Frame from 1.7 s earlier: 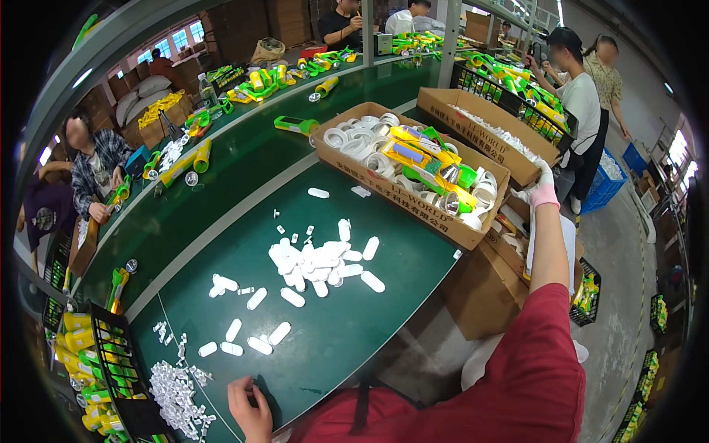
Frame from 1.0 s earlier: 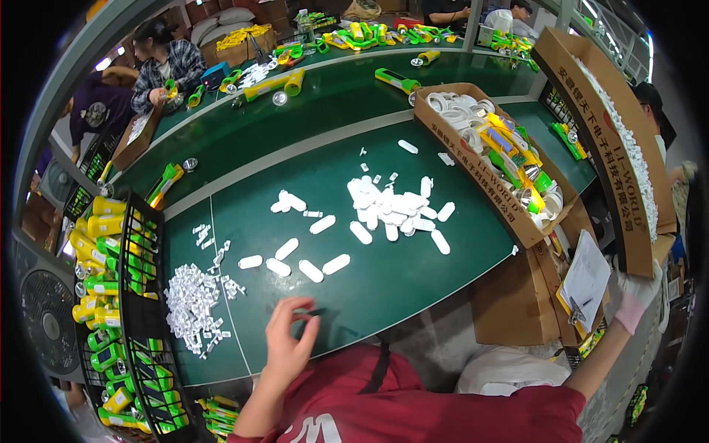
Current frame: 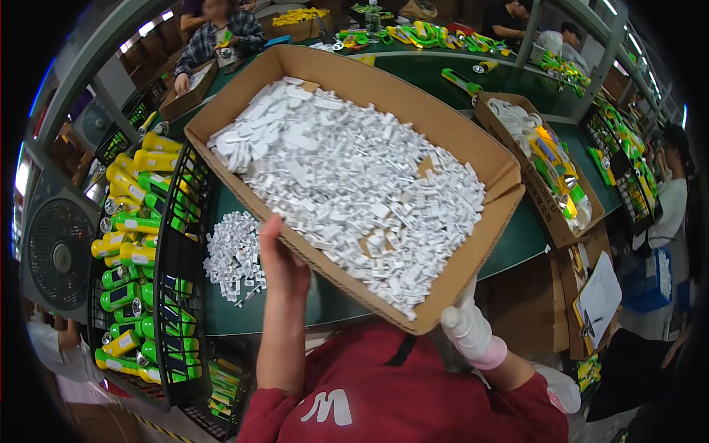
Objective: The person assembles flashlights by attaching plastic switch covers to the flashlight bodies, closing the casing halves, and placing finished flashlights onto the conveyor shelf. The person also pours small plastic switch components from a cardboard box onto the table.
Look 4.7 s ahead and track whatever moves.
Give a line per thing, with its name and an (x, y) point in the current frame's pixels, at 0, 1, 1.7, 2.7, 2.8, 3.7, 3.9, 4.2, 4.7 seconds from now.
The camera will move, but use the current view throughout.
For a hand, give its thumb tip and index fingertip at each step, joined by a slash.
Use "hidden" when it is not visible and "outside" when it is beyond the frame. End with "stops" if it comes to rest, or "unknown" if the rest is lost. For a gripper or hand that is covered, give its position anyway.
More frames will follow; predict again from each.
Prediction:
cardboard box of small white switch parts: (354, 188) (295, 174) (322, 188) (412, 178) (415, 174) (415, 167) stops
green and yellow flashlight: (227, 132) (227, 132) (227, 132) (227, 132) (227, 132) (236, 131) (238, 130) (245, 218) (280, 242)
left hand: (267, 213)/(289, 201) (186, 243)/(209, 225) (196, 216)/(220, 209) (360, 174)/(352, 179) (362, 170)/(348, 176) (284, 275)/(279, 265) (278, 269)/(276, 262) (240, 243)/(276, 231) (285, 237)/(299, 225)
right hand: (438, 309)/(443, 264) (307, 204)/(296, 178) (345, 248)/(334, 231) (473, 135)/(472, 132) (463, 132)/(461, 129) (255, 128)/(250, 124) (263, 122)/(257, 119) (267, 202)/(246, 198) (303, 263)/(309, 211)

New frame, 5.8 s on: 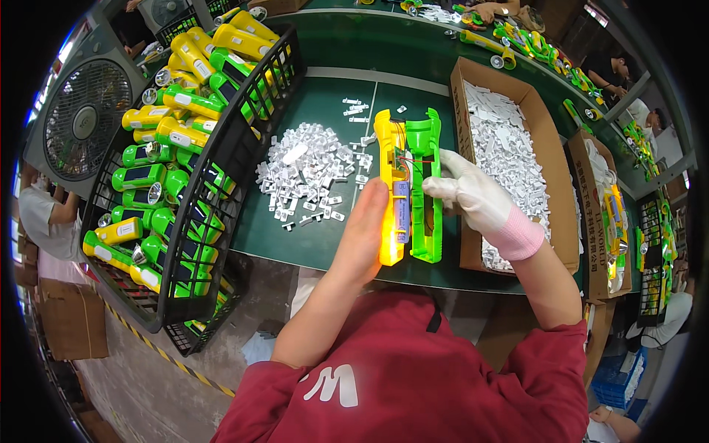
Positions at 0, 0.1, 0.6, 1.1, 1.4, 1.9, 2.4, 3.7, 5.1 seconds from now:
green and yellow flashlight: (409, 186) (406, 185) (393, 177) (382, 176) (380, 176) (382, 176) (379, 175) (379, 169) (395, 173)
left hand: (377, 182)/(399, 179) (379, 182)/(400, 178) (355, 183)/(388, 179) (349, 180)/(390, 169) (353, 183)/(384, 169) (353, 183)/(384, 169) (350, 186)/(383, 172) (408, 213)/(400, 183) (403, 196)/(404, 171)
right hand: (423, 184)/(420, 160) (423, 183)/(419, 160) (460, 169)/(450, 145) (457, 193)/(441, 157) (450, 187)/(437, 160) (458, 190)/(437, 165) (480, 192)/(482, 188) (461, 147)/(473, 140) (399, 185)/(429, 144)

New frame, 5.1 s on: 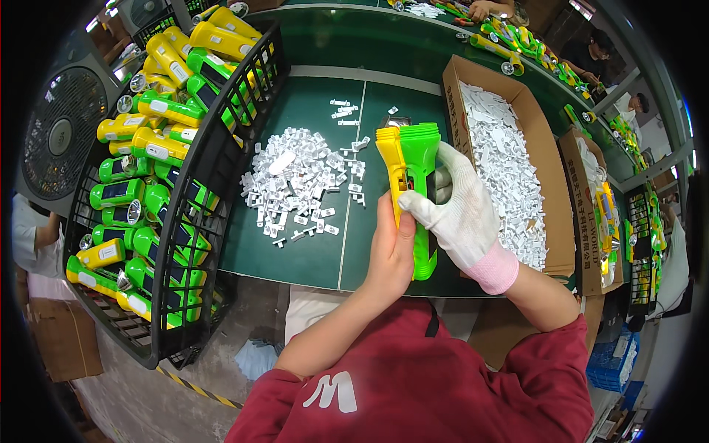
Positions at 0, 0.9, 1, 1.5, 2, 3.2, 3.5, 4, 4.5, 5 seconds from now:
green and yellow flashlight: (410, 199) (387, 210) (344, 208) (256, 221) (344, 156) (446, 170) (446, 171) (443, 166) (443, 159) (443, 177)
white oval plastic cover: (281, 162) (281, 162) (281, 162) (330, 149) (406, 134) (467, 158) (461, 162) (457, 158) (453, 150) (455, 171)
left hand: (405, 211)/(402, 181) (412, 248)/(393, 204) (373, 237)/(352, 200) (283, 244)/(265, 213) (365, 182)/(346, 149) (450, 188)/(439, 156) (450, 188)/(442, 160) (454, 190)/(444, 154) (450, 173)/(442, 157) (453, 178)/(441, 174)
right hand: (401, 200)/(429, 152) (398, 206)/(399, 177) (383, 159)/(380, 153) (291, 159)/(290, 156) (406, 138)/(407, 145) (469, 159)/(467, 154) (468, 161)/(466, 150) (459, 160)/(461, 145) (450, 159)/(475, 107) (471, 151)/(475, 142)

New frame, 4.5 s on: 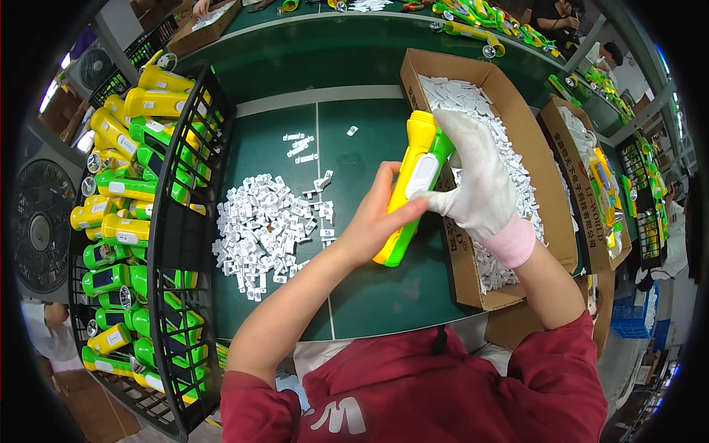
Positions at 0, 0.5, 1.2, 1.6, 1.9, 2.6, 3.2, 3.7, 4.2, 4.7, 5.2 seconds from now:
green and yellow flashlight: (413, 188) (418, 204) (414, 161) (427, 193) (415, 166) (403, 190) (380, 178) (389, 185) (398, 191) (388, 181) (369, 176)
white oval plastic cover: (422, 176) (432, 196) (421, 183) (425, 171) (401, 152) (395, 164) (364, 159) (375, 168) hidden hidden hidden
small white switch button: hidden hidden hidden hidden hidden hidden hidden (470, 170) (414, 201) (415, 186) (403, 185)
left hand: (424, 203)/(413, 179) (429, 204)/(417, 196) (424, 194)/(394, 163) (415, 211)/(407, 170) (408, 197)/(389, 153) (426, 208)/(426, 186) (405, 187)/(400, 165) (412, 193)/(407, 171) (404, 186)/(415, 177) (413, 186)/(413, 164) (400, 192)/(382, 161)
right hand: (421, 188)/(438, 120) (445, 170)/(448, 154) (489, 126)/(482, 113) (457, 144)/(447, 141) (433, 163)/(420, 156) (435, 165)/(430, 163) (481, 181)/(483, 177) (477, 171)/(483, 168) (422, 206)/(416, 192) (435, 200)/(425, 188) (415, 194)/(413, 183)

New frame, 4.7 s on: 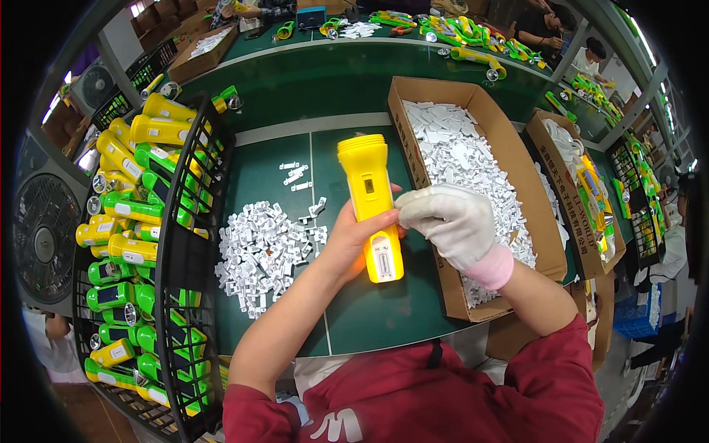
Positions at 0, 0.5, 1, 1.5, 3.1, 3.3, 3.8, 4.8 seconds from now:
green and yellow flashlight: (373, 207) (356, 203) (371, 206) (389, 221) (407, 225) (407, 224) (406, 223) (409, 231)
white oval plastic cover: hidden hidden (352, 208) (374, 210) (390, 221) stops
small white switch button: (397, 210) (387, 210) (402, 215) (399, 216) (416, 212) stops
left hand: (395, 211)/(397, 190) (386, 217)/(368, 188) (398, 223)/(382, 191) (413, 235)/(401, 210) (424, 241)/(415, 211) (423, 239)/(415, 210) (420, 240)/(415, 212) (420, 240)/(420, 217)
right hand: (416, 222)/(405, 212) (398, 218)/(396, 208) (408, 215)/(410, 208) (408, 220)/(414, 211) (409, 210)/(426, 199) (410, 206)/(428, 198) (405, 217)/(424, 192) (405, 206)/(415, 186)

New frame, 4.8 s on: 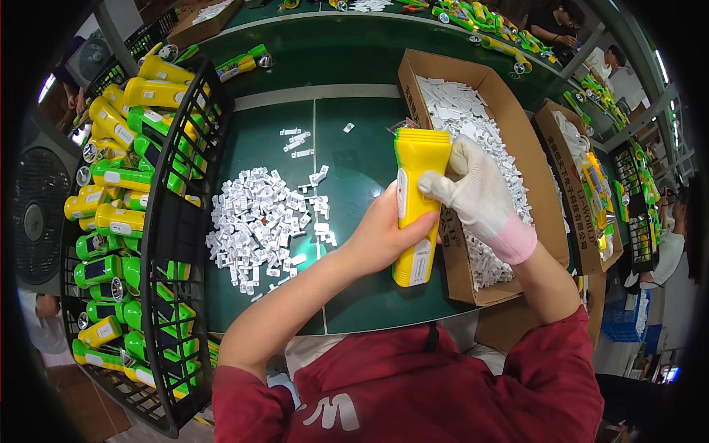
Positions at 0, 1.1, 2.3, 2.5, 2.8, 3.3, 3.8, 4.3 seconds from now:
green and yellow flashlight: (419, 205) (415, 202) (356, 71) (372, 56) (387, 48) (381, 49) stops
left hand: (431, 215)/(432, 191) (431, 212)/(426, 187) (349, 193)/(349, 175) (354, 202)/(354, 183) (355, 205)/(357, 186) (319, 167)/(307, 155) (342, 183)/(338, 175) (440, 236)/(438, 204)
right hand: (420, 177)/(429, 158) (415, 170)/(431, 169) (348, 70)/(354, 76) (359, 51)/(370, 55) (376, 44)/(386, 46) (345, 56)/(308, 94) (420, 104)/(350, 140) (369, 107)/(338, 141)

